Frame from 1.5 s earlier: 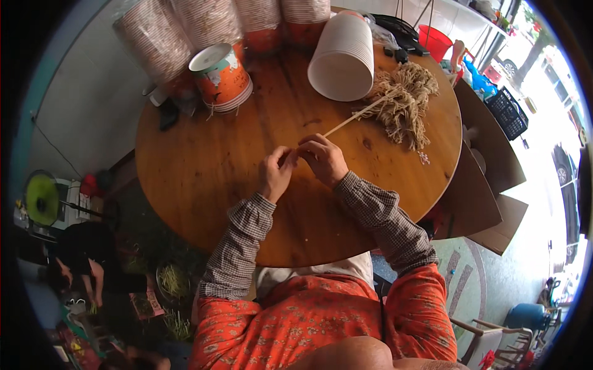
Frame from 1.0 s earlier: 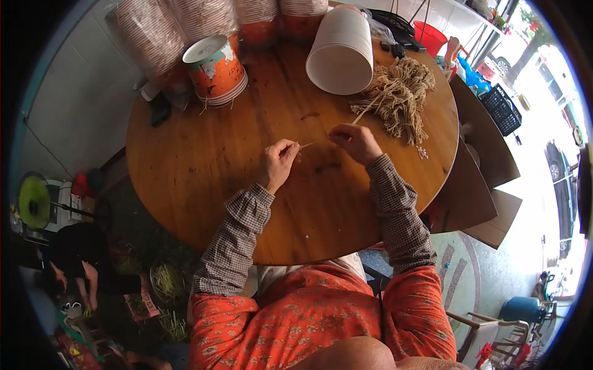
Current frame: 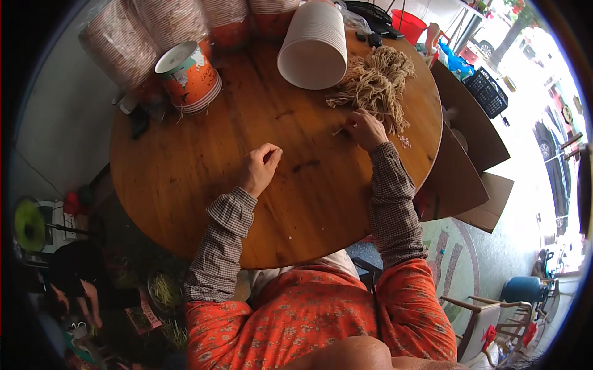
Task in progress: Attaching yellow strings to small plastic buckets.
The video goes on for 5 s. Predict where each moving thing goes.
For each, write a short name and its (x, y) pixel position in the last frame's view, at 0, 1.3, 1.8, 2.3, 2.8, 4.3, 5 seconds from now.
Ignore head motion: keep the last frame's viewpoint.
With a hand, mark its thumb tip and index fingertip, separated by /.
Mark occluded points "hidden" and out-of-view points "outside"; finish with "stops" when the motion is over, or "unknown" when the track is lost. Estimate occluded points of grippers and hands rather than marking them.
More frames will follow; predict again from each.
orange printed bucket with white interior: (311, 63) (311, 63) (311, 63) (313, 67) (311, 68) (237, 114) (221, 115)
yellow string: (345, 129) (371, 112) hidden hidden hidden (295, 116) (284, 144)
left hand: (280, 150)/(276, 153) (339, 110)/(337, 109) (344, 94)/(345, 87) (286, 69)/(277, 65) (283, 75)/(274, 74) (221, 142)/(216, 135) (289, 163)/(292, 157)
right hand: (347, 126)/(348, 123) (449, 81)/(447, 79) (536, 53)/(525, 34) (343, 74)/(348, 71) (340, 77)/(344, 76) (302, 120)/(296, 105) (291, 132)/(287, 119)

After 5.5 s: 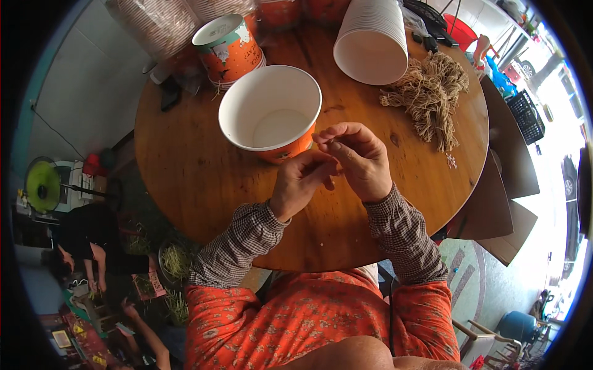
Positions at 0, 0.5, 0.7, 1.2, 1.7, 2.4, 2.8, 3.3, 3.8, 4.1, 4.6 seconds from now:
orange printed bucket with white interior: (271, 113) (271, 113) (271, 113) (271, 113) (271, 113) (271, 113) (271, 113) (271, 113) (271, 113) (271, 101) (309, 105)
yellow string: (324, 153) (325, 160) (324, 159) (322, 161) (320, 161) (319, 159) (321, 160) (322, 160) (322, 158) (355, 159) (399, 189)
left hand: (332, 166)/(334, 161) (319, 162)/(317, 159) (318, 160)/(316, 159) (310, 156)/(310, 175) (313, 158)/(313, 165) (313, 161)/(311, 158) (315, 163)/(312, 159) (314, 161)/(311, 158) (317, 159)/(312, 148) (312, 105)/(303, 86) (285, 133)/(285, 120)
right hand: (336, 142)/(332, 132) (334, 153)/(325, 153) (330, 159)/(327, 159) (330, 162)/(329, 163) (325, 162)/(324, 158) (325, 161)/(328, 159) (324, 163)/(328, 160) (326, 163)/(329, 160) (327, 156)/(330, 157) (356, 126)/(354, 130) (328, 151)/(331, 146)

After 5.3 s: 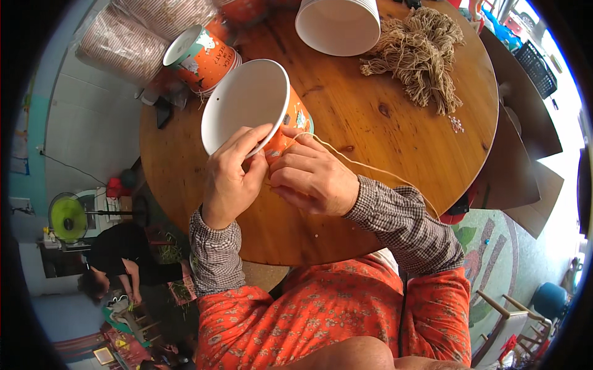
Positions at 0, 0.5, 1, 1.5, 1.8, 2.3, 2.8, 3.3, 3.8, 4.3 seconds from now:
orange printed bucket with white interior: (255, 108) (258, 104) (259, 104) (259, 102) (259, 102) (261, 99) stops
yellow string: (361, 165) (362, 169) (361, 170) (363, 170) (364, 169) (313, 116) (329, 168) (332, 164) stops
left hand: (257, 148)/(266, 125) (261, 143)/(272, 122) (263, 142)/(275, 121) (270, 140)/(279, 120) (275, 137)/(279, 121) (280, 136)/(283, 119) (278, 131)/(273, 121) (281, 124)/(281, 116) (281, 150)/(271, 153) (286, 135)/(278, 126)
right hand: (279, 190)/(278, 183) (280, 186)/(282, 179) (281, 183)/(283, 178) (282, 182)/(283, 176) (284, 180)/(284, 176) (292, 168)/(291, 160) (309, 116)/(308, 118) (310, 113)/(305, 115) (314, 108)/(310, 112) (315, 110)/(311, 110)

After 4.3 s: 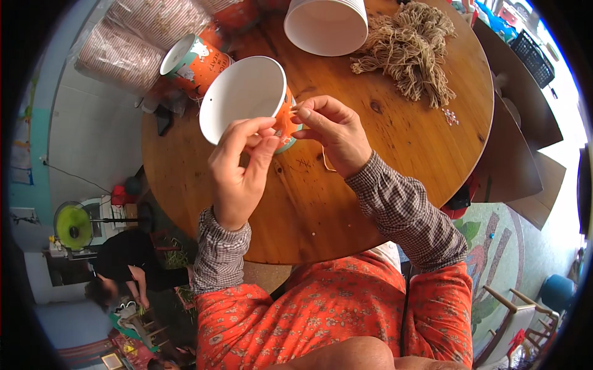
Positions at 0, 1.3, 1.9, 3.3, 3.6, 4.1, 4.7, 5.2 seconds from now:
orange printed bucket with white interior: (249, 102) (256, 102) (263, 110) (246, 126) stops
yellow string: (325, 162) (323, 154) (289, 123) (282, 114) (295, 96) (351, 136) (303, 104) (325, 125)
left hand: (275, 136)/(268, 127) (279, 115)/(276, 98) (270, 131)/(270, 106) (258, 104)/(263, 105) (290, 97)/(287, 94) (305, 108)/(310, 112) (287, 95)/(298, 101) (288, 103)/(296, 105)
right hand: (305, 110)/(301, 110) (304, 100)/(301, 102) (290, 124)/(292, 122) (304, 129)/(304, 122) (308, 118)/(307, 100) (316, 94)/(318, 75) (308, 111)/(309, 104) (332, 85)/(333, 79)

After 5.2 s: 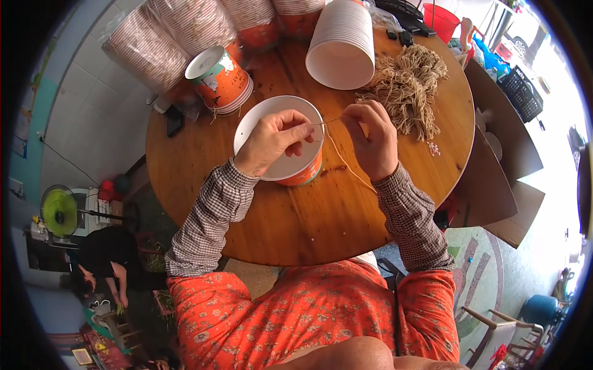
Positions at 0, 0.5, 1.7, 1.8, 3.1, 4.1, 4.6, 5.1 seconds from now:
orange printed bucket with white interior: (280, 141) (280, 141) (280, 141) (280, 141) (280, 141) (280, 141) (280, 141) (327, 158)
yellow string: (335, 148) (336, 159) (329, 160) (329, 161) (337, 155) (345, 152) (349, 112) (375, 153)
left hand: (309, 127)/(314, 129) (318, 130)/(325, 130) (314, 129)/(313, 125) (314, 129)/(312, 125) (320, 125)/(323, 124) (319, 135)/(320, 130) (323, 139)/(319, 137) (319, 194)/(317, 194)
right hand: (345, 118)/(347, 113) (322, 124)/(323, 118) (325, 131)/(325, 126) (325, 131)/(324, 126) (334, 130)/(335, 122) (347, 115)/(345, 122) (380, 67)/(381, 58) (396, 143)/(386, 122)

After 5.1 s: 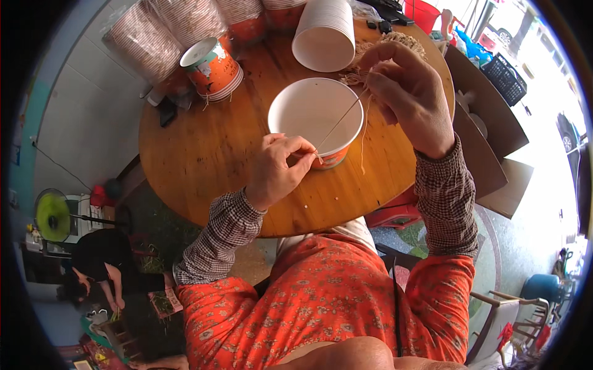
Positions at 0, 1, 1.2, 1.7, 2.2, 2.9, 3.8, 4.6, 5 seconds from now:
orange printed bucket with white interior: (315, 122) (291, 134) (286, 124) stops
yellow string: (357, 102) (310, 133) (332, 114) (340, 117) (323, 115) (308, 111) (277, 130) (304, 130) (316, 81)
left hand: (310, 152)/(308, 153) (310, 161)/(321, 151) (324, 155)/(339, 160) (345, 163)/(349, 167) (335, 172)/(335, 169) (320, 142)/(316, 135) (304, 152)/(299, 145) (303, 134)/(296, 128) (296, 138)/(294, 128)
right hand: (371, 80)/(361, 66) (351, 108)/(340, 104) (378, 95)/(369, 90) (379, 115)/(376, 110) (346, 158)/(339, 152) (347, 135)/(333, 120) (317, 150)/(313, 142) (316, 133)/(315, 128) (369, 72)/(366, 68)

